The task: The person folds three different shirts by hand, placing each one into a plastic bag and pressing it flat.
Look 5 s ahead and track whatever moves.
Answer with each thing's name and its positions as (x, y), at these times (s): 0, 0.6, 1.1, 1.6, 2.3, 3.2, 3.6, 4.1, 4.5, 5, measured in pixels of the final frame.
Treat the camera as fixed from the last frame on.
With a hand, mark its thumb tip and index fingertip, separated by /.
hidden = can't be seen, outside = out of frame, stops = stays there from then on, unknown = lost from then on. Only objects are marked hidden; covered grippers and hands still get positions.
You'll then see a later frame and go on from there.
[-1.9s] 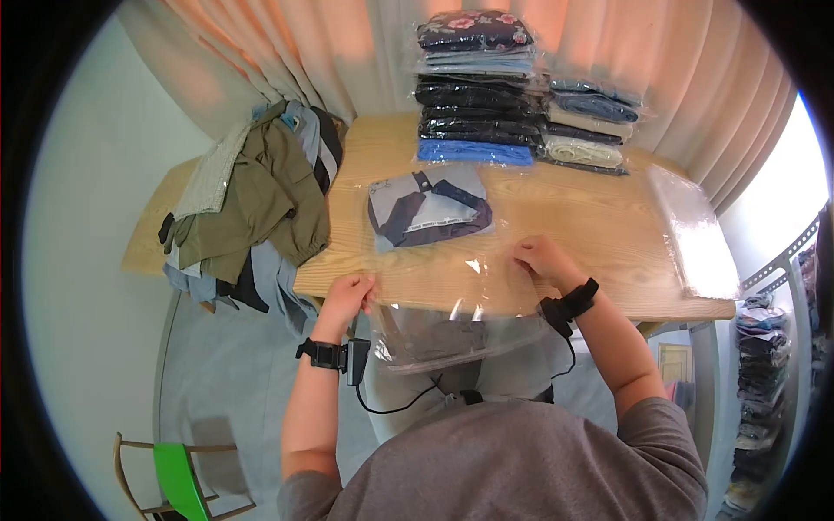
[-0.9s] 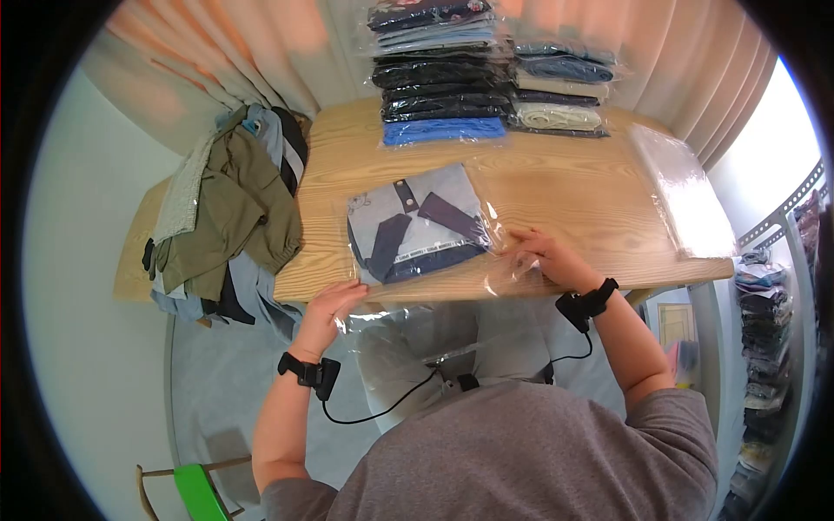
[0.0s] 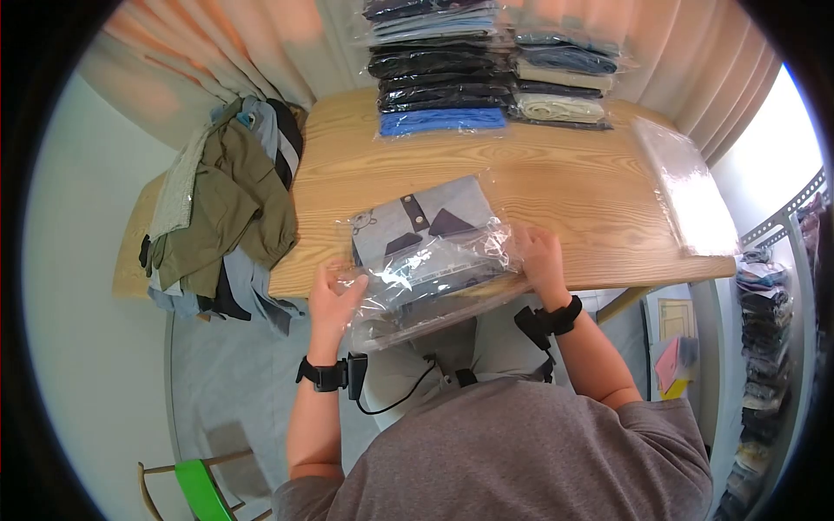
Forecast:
grey and navy polo shirt in clear plastic bag: (427, 244) (426, 242) (426, 244) (431, 245) (428, 244) (412, 242) stops
left hand: (348, 272)/(352, 281) (342, 250)/(356, 278) (340, 248)/(353, 277) (338, 261)/(356, 285) (349, 282)/(361, 306) (421, 266)/(409, 223) (422, 266)/(410, 223) (403, 271)/(395, 215) (405, 270)/(395, 216) (391, 273)/(388, 217)
right hand: (520, 223)/(514, 246) (515, 230)/(514, 253) (504, 193)/(503, 209) (524, 235)/(520, 250) (477, 261)/(479, 232) (433, 255)/(419, 224) (435, 254)/(419, 223) (450, 249)/(423, 211) (448, 254)/(424, 213) (464, 243)/(435, 203)

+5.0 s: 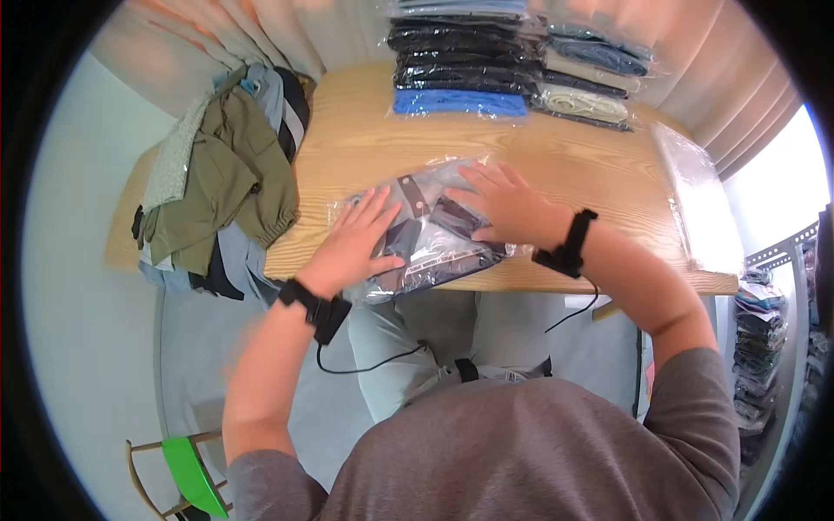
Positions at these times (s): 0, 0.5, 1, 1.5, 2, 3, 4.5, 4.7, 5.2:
grey and navy polo shirt in clear plastic bag: (425, 232) (427, 229) (439, 207) (457, 217) (453, 216) (454, 214) (454, 218) (456, 218) (480, 242)
left hand: (399, 262)/(400, 201) (363, 298)/(368, 261) (316, 218)/(325, 220) (365, 185)/(370, 203) (356, 175)/(364, 185) (362, 177)/(370, 189) (358, 173)/(365, 192) (366, 207)/(368, 227) (396, 241)/(392, 260)
right hand: (478, 235)/(451, 191) (516, 268)/(506, 228) (564, 190)/(551, 183) (549, 176)/(545, 185) (526, 156)/(523, 167) (533, 158)/(526, 166) (534, 169)/(531, 173) (539, 205)/(542, 220) (575, 234)/(574, 256)

